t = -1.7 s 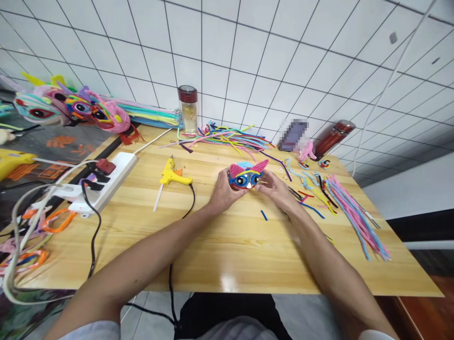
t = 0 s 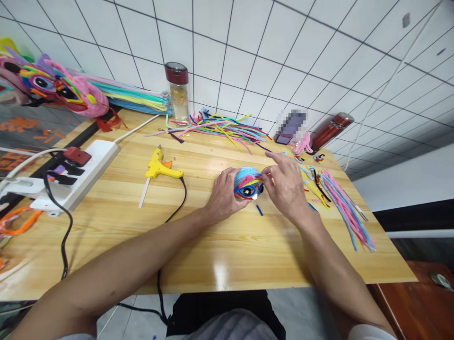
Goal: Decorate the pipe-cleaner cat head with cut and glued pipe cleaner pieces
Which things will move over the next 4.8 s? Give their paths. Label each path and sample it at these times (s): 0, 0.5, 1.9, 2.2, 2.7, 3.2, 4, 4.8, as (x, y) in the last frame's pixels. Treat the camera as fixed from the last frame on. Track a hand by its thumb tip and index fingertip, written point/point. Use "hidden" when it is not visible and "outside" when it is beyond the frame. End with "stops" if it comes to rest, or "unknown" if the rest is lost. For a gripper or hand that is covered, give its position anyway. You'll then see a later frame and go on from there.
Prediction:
pipe-cleaner cat head: (248, 184) (234, 142) (218, 142) (223, 172) (226, 181) stops
yellow hot glue gun: (157, 167) (157, 167) (277, 180) (284, 196) (272, 200) (270, 199) (266, 198) (266, 198)
tiny blue pipe cleaner snippet: hidden (246, 184) (237, 185) stops
left hand: (251, 198)/(243, 171) (248, 157)/(221, 137) (226, 158)/(204, 131) (227, 185)/(213, 159) (228, 195)/(221, 167) (228, 195)/(223, 166) stops
right hand: (267, 173)/(261, 172) (248, 177)/(248, 179) (264, 195)/(261, 192) (272, 209)/(263, 199) (268, 213)/(254, 207) unknown

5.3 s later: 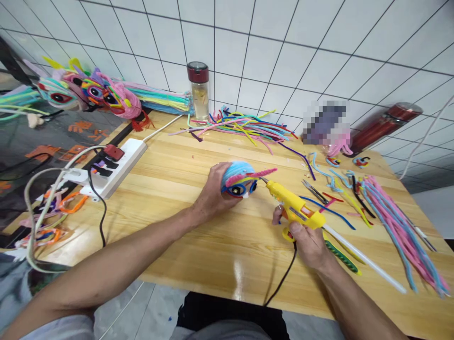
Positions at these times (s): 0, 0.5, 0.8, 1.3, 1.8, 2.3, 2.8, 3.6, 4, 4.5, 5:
pipe-cleaner cat head: (240, 181) (122, 63) (158, 87) (244, 159) (252, 185) (255, 192) (255, 192) (253, 192) (252, 191) (250, 188) (259, 180)
yellow hot glue gun: (294, 207) (195, 168) (191, 164) (197, 161) stops
tiny blue pipe cleaner snippet: (253, 188) (253, 188) (253, 188) (252, 188) (281, 184) (265, 185) (265, 186) hidden hidden hidden hidden
left hand: (242, 195)/(232, 164) (162, 105)/(86, 47) (193, 126)/(130, 73) (252, 175)/(231, 155) (253, 201)/(245, 170) (255, 206)/(252, 175) (255, 207)/(251, 175) (254, 206)/(251, 175) (254, 205)/(249, 175) (253, 204)/(247, 173) (267, 199)/(256, 171)
right hand: (288, 221)/(273, 214) (207, 179)/(206, 170) (196, 172)/(203, 161) (257, 186)/(251, 185) (288, 186)/(284, 188) (270, 184)/(267, 186) (273, 188)/(266, 184) (272, 194)/(262, 187) (270, 194)/(263, 185) (266, 195)/(260, 183) (290, 215)/(286, 221)

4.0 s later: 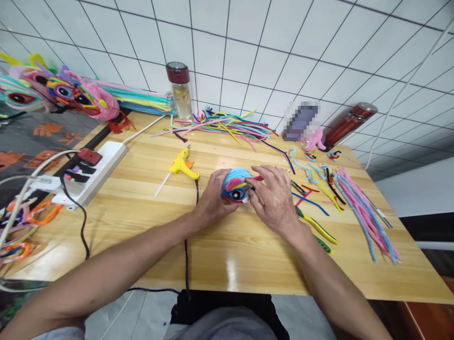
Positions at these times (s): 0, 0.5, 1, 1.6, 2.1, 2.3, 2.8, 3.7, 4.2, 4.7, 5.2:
pipe-cleaner cat head: (236, 187) (235, 185) (242, 176) (242, 167) (246, 178) (245, 177) stops
left hand: (239, 201)/(233, 172) (238, 199)/(231, 171) (249, 194)/(240, 168) (247, 181)/(237, 161) (246, 191)/(240, 167) (247, 190)/(242, 167) (249, 193)/(242, 167) (249, 192)/(242, 168) (247, 191)/(242, 168) (247, 192)/(241, 167) (244, 194)/(234, 169)
right hand: (252, 189)/(245, 181) (249, 190)/(243, 179) (269, 206)/(266, 212) (252, 238)/(252, 243) (268, 226)/(256, 229) (276, 209)/(268, 210) (252, 183)/(254, 169) (245, 184)/(248, 169) (244, 185)/(249, 167) (241, 187)/(250, 166) (259, 234)/(264, 238)

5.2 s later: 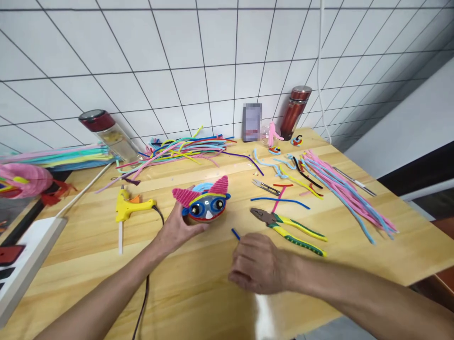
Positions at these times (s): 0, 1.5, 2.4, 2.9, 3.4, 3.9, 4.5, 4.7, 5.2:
pipe-cleaner cat head: (205, 203) (202, 212) (209, 200) (207, 200) (210, 200) (210, 200) (211, 202) stops
yellow-green pliers: (282, 226) (282, 226) (282, 226) (282, 226) (282, 226) (282, 226) (310, 224) (331, 215) (331, 226)
left hand: (209, 222)/(196, 196) (205, 226)/(196, 208) (213, 218)/(201, 197) (212, 220)/(204, 195) stops
right hand: (226, 277)/(237, 276) (234, 254)/(233, 245) (233, 218)/(238, 193) (214, 217)/(219, 192) (219, 217)/(222, 195) (261, 208)/(261, 192) (317, 235)/(313, 214) (335, 226)/(334, 210) (252, 212)/(254, 189)

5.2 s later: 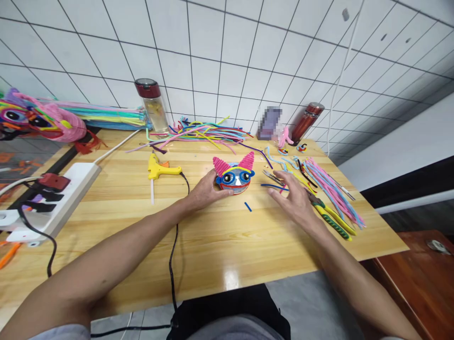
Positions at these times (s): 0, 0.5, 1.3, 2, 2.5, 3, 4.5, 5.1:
left hand: (235, 190)/(230, 172) (235, 191)/(228, 171) (234, 189)/(225, 170) (234, 190)/(224, 173) stops
right hand: (268, 189)/(271, 172) (241, 191)/(243, 181) (250, 184)/(251, 174) (247, 188)/(244, 181) (244, 191)/(239, 175) (243, 192)/(241, 173) (242, 195)/(239, 177) (253, 188)/(255, 173)

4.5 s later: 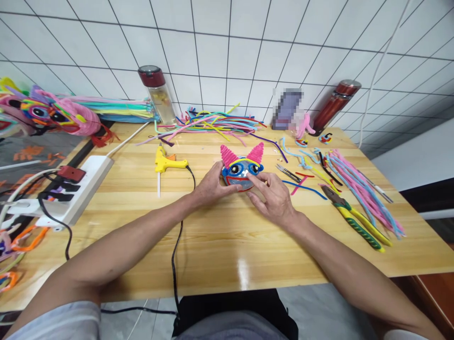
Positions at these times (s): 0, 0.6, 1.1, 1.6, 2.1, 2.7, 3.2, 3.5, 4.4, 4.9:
short blue pipe cleaner piece: (257, 204) (257, 204) (257, 204) (257, 204) (257, 204) (257, 204) (257, 198) (264, 187) (269, 181) (268, 182)
right hand: (250, 192)/(246, 173) (262, 185)/(265, 169) (248, 188)/(253, 168) (250, 187)/(255, 166) (267, 182)/(262, 180) (260, 190)/(261, 194) (262, 201)/(261, 204) (268, 190)/(262, 188) (272, 182)/(269, 182) (272, 182)/(269, 183)

